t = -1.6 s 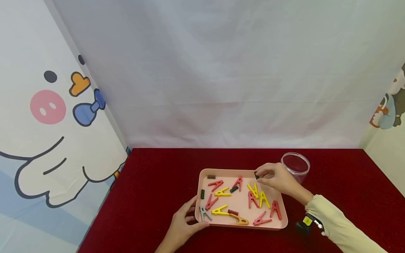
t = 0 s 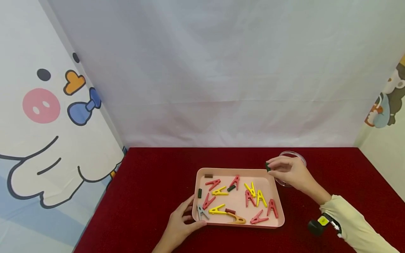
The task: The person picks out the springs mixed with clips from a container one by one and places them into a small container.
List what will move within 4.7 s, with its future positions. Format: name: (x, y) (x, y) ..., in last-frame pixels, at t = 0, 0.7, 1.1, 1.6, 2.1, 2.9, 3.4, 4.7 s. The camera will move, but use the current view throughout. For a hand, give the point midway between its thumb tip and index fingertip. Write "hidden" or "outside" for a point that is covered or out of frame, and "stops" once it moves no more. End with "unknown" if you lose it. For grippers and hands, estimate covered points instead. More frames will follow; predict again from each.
dark green spring: (268, 167) (274, 162) (279, 160) (285, 158) (287, 158) (289, 159) (283, 179) (283, 179)
right hand: (262, 168) (268, 163) (272, 161) (278, 159) (281, 158) (281, 159) (282, 159) (269, 161)

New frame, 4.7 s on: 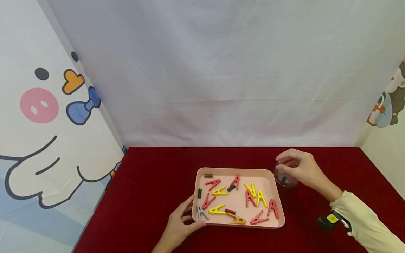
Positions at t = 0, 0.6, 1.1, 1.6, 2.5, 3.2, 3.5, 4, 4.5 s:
right hand: (269, 162) (262, 169) (258, 176) (253, 180) (244, 190) (237, 197) (234, 200) (230, 203) (229, 205)

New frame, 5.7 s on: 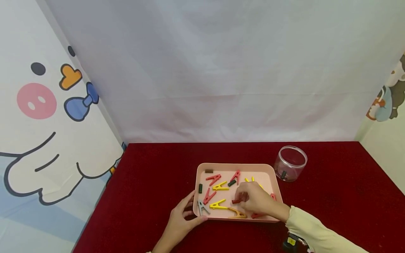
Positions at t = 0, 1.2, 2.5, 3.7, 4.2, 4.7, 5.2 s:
red spring: (237, 201) (245, 195) (252, 189) (264, 178) (267, 175) (270, 170) (274, 167)
right hand: (235, 198) (241, 193) (248, 186) (260, 177) (263, 173) (266, 169) (270, 166)

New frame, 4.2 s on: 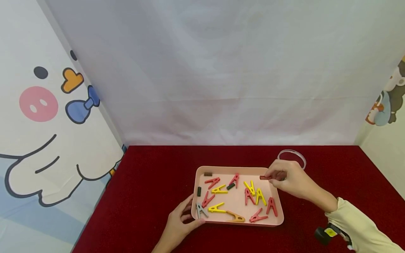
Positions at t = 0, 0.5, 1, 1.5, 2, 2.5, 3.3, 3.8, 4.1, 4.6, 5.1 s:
red spring: (265, 178) (269, 173) (272, 170) (277, 166) (281, 162) (286, 160) (291, 159) (292, 160) (290, 177) stops
right hand: (261, 176) (265, 173) (269, 170) (273, 166) (276, 162) (280, 160) (286, 157) (288, 159) (288, 159) (287, 158) (282, 158)

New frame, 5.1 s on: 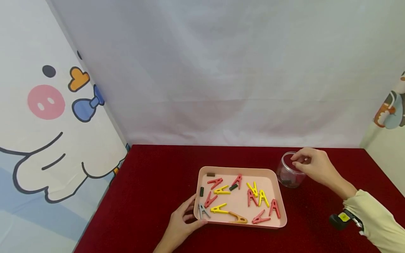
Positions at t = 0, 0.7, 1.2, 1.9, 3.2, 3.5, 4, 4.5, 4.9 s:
right hand: (285, 160) (276, 162) (269, 165) (261, 169) (242, 175) (239, 176) (233, 179) (228, 181) (227, 184)

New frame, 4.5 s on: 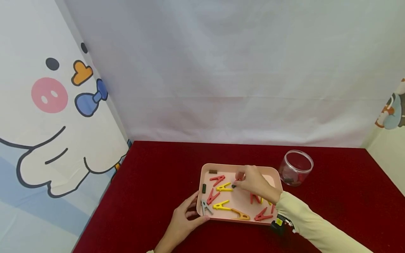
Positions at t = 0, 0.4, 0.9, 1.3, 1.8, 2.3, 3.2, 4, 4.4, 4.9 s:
dark green spring: (235, 186) (234, 185) (234, 184) (233, 185) (237, 184) (241, 184) (252, 184) (259, 183) (262, 181) (268, 178)
right hand: (231, 179) (229, 181) (228, 183) (231, 182) (231, 183) (234, 183) (246, 183) (252, 181) (254, 179) (260, 176)

